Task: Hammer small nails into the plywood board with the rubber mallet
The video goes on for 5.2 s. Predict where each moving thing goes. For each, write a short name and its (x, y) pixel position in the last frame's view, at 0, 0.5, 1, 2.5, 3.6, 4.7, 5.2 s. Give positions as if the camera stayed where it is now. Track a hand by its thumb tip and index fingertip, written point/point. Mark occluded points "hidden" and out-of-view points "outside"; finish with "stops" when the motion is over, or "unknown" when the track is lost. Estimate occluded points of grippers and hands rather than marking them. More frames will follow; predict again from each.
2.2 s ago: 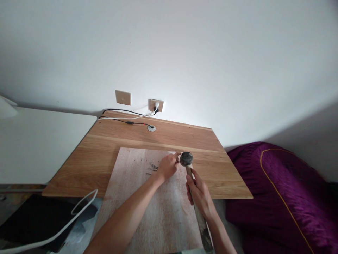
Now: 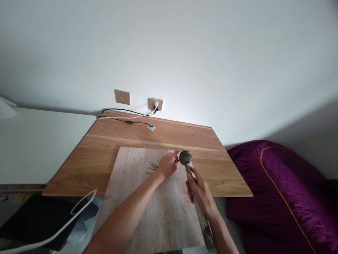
rubber mallet with wooden handle: (193, 188) (194, 187) (193, 188) (192, 187) (201, 179) (193, 186) (194, 192)
right hand: (186, 173)/(185, 168) (186, 173)/(185, 167) (187, 173)/(185, 168) (186, 172)/(183, 168) (194, 169)/(192, 169) (185, 173)/(184, 173) (187, 177)/(186, 179)

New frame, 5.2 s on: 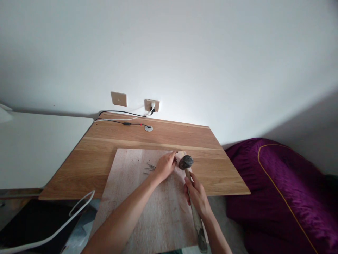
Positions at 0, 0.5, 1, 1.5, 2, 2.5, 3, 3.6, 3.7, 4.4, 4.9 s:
rubber mallet with wooden handle: (192, 191) (191, 192) (191, 193) (191, 192) (190, 192) (191, 192) (190, 191) (190, 189) (187, 186) (183, 185) (185, 182)
left hand: (174, 162)/(179, 153) (157, 162)/(165, 158) (147, 168)/(156, 166) (151, 170)/(158, 170) (168, 161)/(172, 162) (167, 160)/(170, 159) (168, 160)/(172, 162) (167, 161)/(172, 155) stops
right hand: (184, 176)/(184, 178) (185, 177)/(184, 181) (185, 177)/(184, 180) (185, 177)/(184, 181) (185, 177)/(183, 178) (185, 177)/(183, 178) (185, 177)/(183, 176) (183, 175)/(182, 177) (180, 173)/(179, 174) (175, 171)/(175, 171) (177, 170)/(176, 168)

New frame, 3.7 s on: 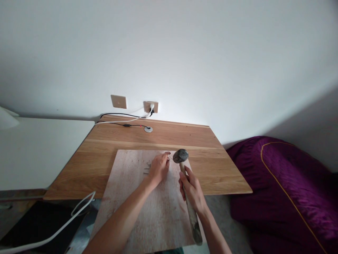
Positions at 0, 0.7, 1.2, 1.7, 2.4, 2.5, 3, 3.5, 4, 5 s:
rubber mallet with wooden handle: (186, 186) (183, 184) (184, 181) (186, 180) (184, 182) (186, 179) (186, 179) (182, 182) (181, 184) (185, 182)
right hand: (179, 172)/(178, 173) (174, 170)/(174, 170) (176, 169)/(175, 168) (177, 169)/(176, 166) (175, 168)/(175, 165) (178, 166)/(177, 163) (177, 167)/(177, 163) (174, 169)/(174, 167) (174, 170)/(174, 169) (177, 168)/(176, 166)

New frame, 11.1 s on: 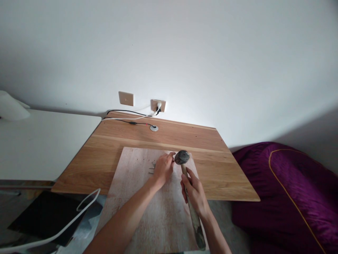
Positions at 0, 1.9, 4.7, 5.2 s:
rubber mallet with wooden handle: (188, 187) hidden (193, 197) (193, 198)
left hand: (172, 161)/(177, 155) (154, 167)/(156, 168) (168, 161)/(172, 163) (166, 162)/(171, 159)

